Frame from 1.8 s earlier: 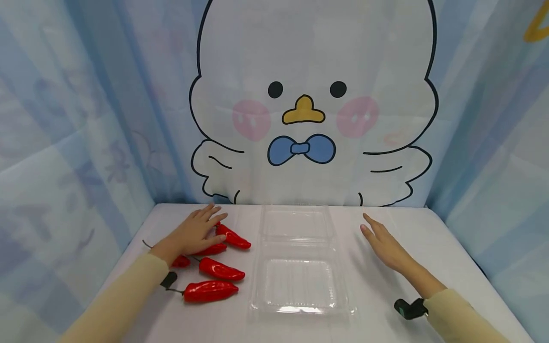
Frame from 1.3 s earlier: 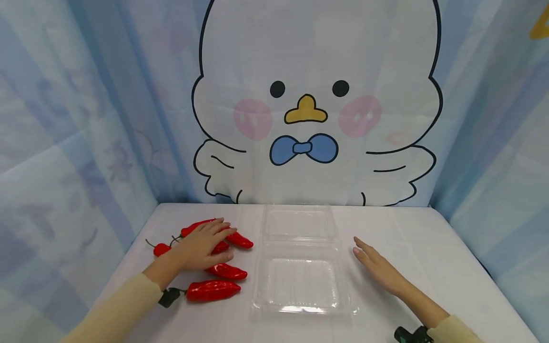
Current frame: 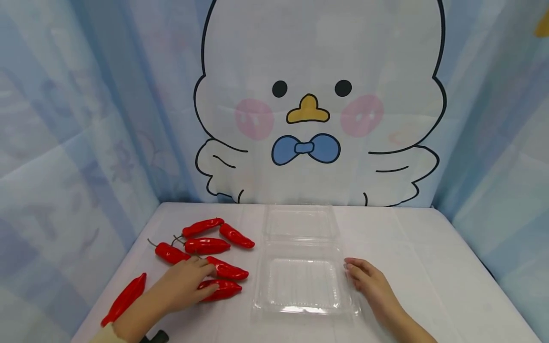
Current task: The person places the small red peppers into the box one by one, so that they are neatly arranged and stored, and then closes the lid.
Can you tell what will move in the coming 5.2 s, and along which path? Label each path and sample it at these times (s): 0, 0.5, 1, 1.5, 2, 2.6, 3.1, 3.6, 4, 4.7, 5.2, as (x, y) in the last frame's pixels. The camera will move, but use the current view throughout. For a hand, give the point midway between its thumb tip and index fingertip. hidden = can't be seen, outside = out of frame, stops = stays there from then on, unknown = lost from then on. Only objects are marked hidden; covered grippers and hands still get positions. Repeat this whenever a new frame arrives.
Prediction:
red chili pepper: (217, 291) (216, 290) (216, 289) (217, 284) (222, 272) (231, 268) (236, 268) (241, 263) (246, 263) (268, 270) (283, 277)
left hand: (218, 286) (216, 290) (215, 292) (218, 284) (222, 272) (231, 266) (237, 266) (240, 263) (246, 262) (266, 269) (280, 276)

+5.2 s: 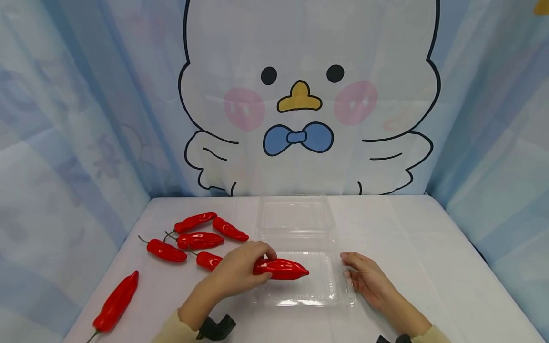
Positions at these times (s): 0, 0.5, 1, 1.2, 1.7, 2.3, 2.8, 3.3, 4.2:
red chili pepper: (278, 269) (292, 275) (301, 282) (305, 284) (308, 287) (309, 290) stops
left hand: (274, 269) (289, 274) (298, 282) (301, 284) (303, 286) (305, 287) stops

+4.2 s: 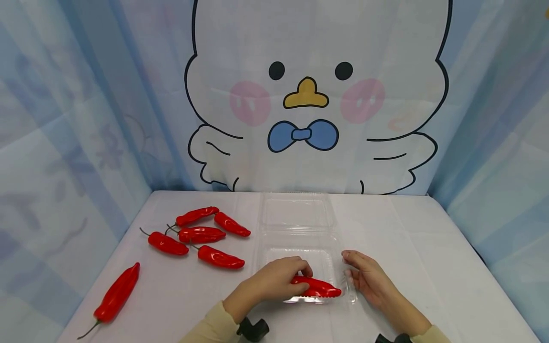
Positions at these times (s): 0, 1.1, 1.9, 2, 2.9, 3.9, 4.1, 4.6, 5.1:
left hand: (310, 283) (312, 283) (308, 278) (306, 276) (275, 257) (236, 262) (229, 263) (221, 261) (222, 257)

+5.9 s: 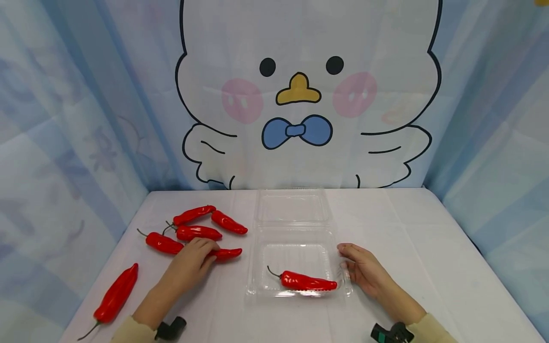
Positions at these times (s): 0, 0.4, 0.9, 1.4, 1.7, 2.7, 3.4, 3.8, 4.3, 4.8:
red chili pepper: (220, 254) (221, 252) (220, 249) (226, 245) (233, 244) (254, 241) (273, 244) (286, 249) (299, 257) (307, 261)
left hand: (221, 256) (221, 253) (221, 250) (226, 249) (233, 246) (253, 244) (272, 246) (284, 250) (297, 256) (305, 258)

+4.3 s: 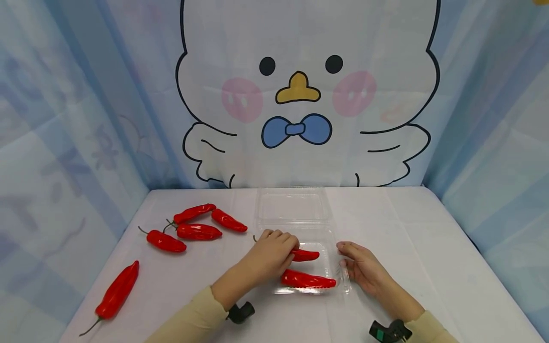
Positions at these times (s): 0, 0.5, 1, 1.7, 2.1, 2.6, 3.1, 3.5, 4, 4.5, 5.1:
red chili pepper: (298, 254) (306, 258) (311, 267) (314, 270) (314, 269) (305, 265) stops
left hand: (297, 253) (305, 256) (309, 263) (311, 265) (312, 264) (306, 253) (272, 232) (247, 224) (223, 218) (218, 213) (220, 213)

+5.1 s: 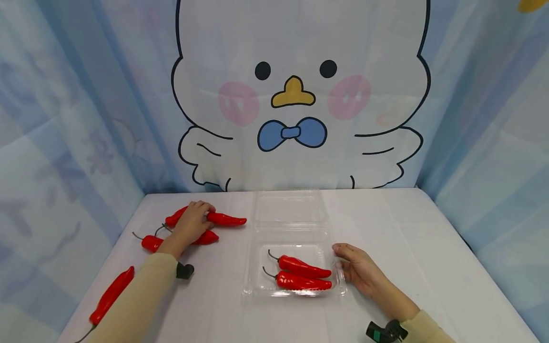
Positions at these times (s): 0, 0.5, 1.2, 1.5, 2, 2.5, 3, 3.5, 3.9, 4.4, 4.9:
red chili pepper: (225, 220) (227, 214) (223, 215) (230, 218) (251, 223) (280, 229) (296, 237) (301, 246) stops
left hand: (216, 217) (217, 212) (207, 209) (213, 211) (233, 216) (259, 220) (276, 229) (282, 236) (284, 238) (283, 241) (274, 230)

